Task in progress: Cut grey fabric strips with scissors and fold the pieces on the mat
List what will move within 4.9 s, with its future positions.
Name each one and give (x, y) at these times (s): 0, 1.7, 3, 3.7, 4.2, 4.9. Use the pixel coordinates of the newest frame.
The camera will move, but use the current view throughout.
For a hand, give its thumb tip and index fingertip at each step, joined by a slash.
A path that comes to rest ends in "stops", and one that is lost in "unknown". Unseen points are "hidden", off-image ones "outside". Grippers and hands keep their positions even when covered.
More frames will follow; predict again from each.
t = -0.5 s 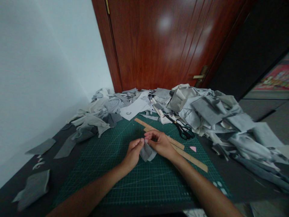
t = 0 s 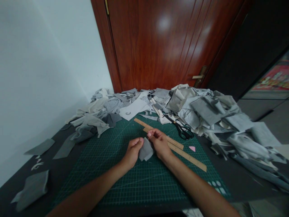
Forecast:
small folded grey fabric piece: (146, 150) (143, 155) (146, 152) (144, 148) (144, 151) (138, 144)
left hand: (145, 138)/(142, 148) (146, 140)/(143, 146) (141, 138)/(140, 149) (137, 137)/(140, 147) (141, 139)/(137, 149) (136, 133)/(132, 143)
right hand: (149, 132)/(149, 133) (142, 140)/(145, 141) (142, 139)/(145, 142) (146, 134)/(147, 137) (143, 137)/(144, 142) (144, 137)/(141, 136)

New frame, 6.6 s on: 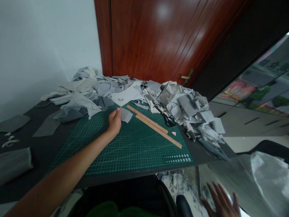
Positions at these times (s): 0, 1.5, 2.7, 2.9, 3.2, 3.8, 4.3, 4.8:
small folded grey fabric piece: (126, 115) (114, 111) (130, 117) (137, 120) (137, 119) (135, 120) stops
left hand: (121, 106)/(120, 117) (106, 104)/(109, 107) (128, 110)/(128, 114) (135, 115)/(135, 117) (136, 117)/(136, 120) (136, 118)/(131, 123) (134, 117)/(132, 118) (137, 118)/(135, 119)
right hand: (203, 195)/(205, 182) (116, 119)/(122, 112) unknown

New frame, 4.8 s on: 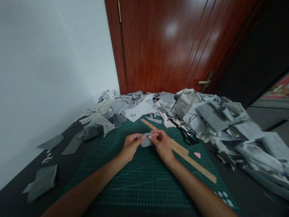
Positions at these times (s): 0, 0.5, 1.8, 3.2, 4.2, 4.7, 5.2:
left hand: (146, 136)/(146, 136) (147, 136)/(145, 138) (146, 135)/(144, 138) (142, 134)/(141, 137) (148, 138)/(147, 138) (138, 130)/(146, 138) (153, 143)/(148, 150)
right hand: (149, 136)/(153, 132) (151, 134)/(154, 132) (148, 137)/(149, 138) (142, 143)/(145, 145) (150, 137)/(149, 142) (151, 136)/(151, 142) (156, 133)/(155, 138)

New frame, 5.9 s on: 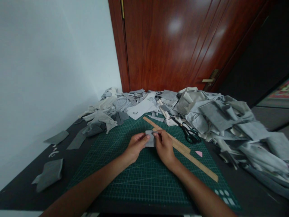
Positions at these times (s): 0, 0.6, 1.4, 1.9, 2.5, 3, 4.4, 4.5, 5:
small folded grey fabric piece: (150, 139) (148, 141) (139, 151) (138, 148) (139, 149) (134, 148) (141, 148) stops
left hand: (152, 136)/(152, 136) (150, 134)/(149, 137) (144, 145)/(142, 148) (143, 142)/(146, 134) (141, 145)/(142, 148) (137, 151)/(142, 145) (138, 151)/(144, 148) stops
right hand: (155, 134)/(154, 136) (154, 134)/(153, 139) (149, 143)/(146, 146) (148, 153)/(144, 156) (145, 147)/(142, 145) (144, 147)/(143, 144) (149, 144)/(148, 140) (149, 144)/(147, 140) (145, 147)/(144, 142)

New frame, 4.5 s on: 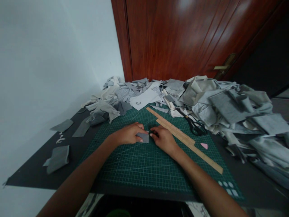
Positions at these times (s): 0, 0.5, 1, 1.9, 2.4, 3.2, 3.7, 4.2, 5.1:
small folded grey fabric piece: (143, 137) (142, 137) (137, 137) (148, 145) (145, 192) (138, 197) stops
black tailor's scissors: (192, 122) (192, 122) (192, 122) (192, 122) (188, 117) (186, 137) (183, 158) (191, 200) outside
left hand: (141, 141)/(145, 139) (141, 142)/(146, 139) (133, 140)/(137, 133) (153, 162)/(145, 133) (161, 200)/(148, 152) (163, 201)/(150, 153) (162, 216)/(150, 159) outside/(151, 165) outside/(152, 165)
right hand: (152, 134)/(150, 130) (147, 137)/(147, 132) (146, 139)/(147, 133) (147, 138)/(146, 136) (186, 126)/(183, 122) unknown

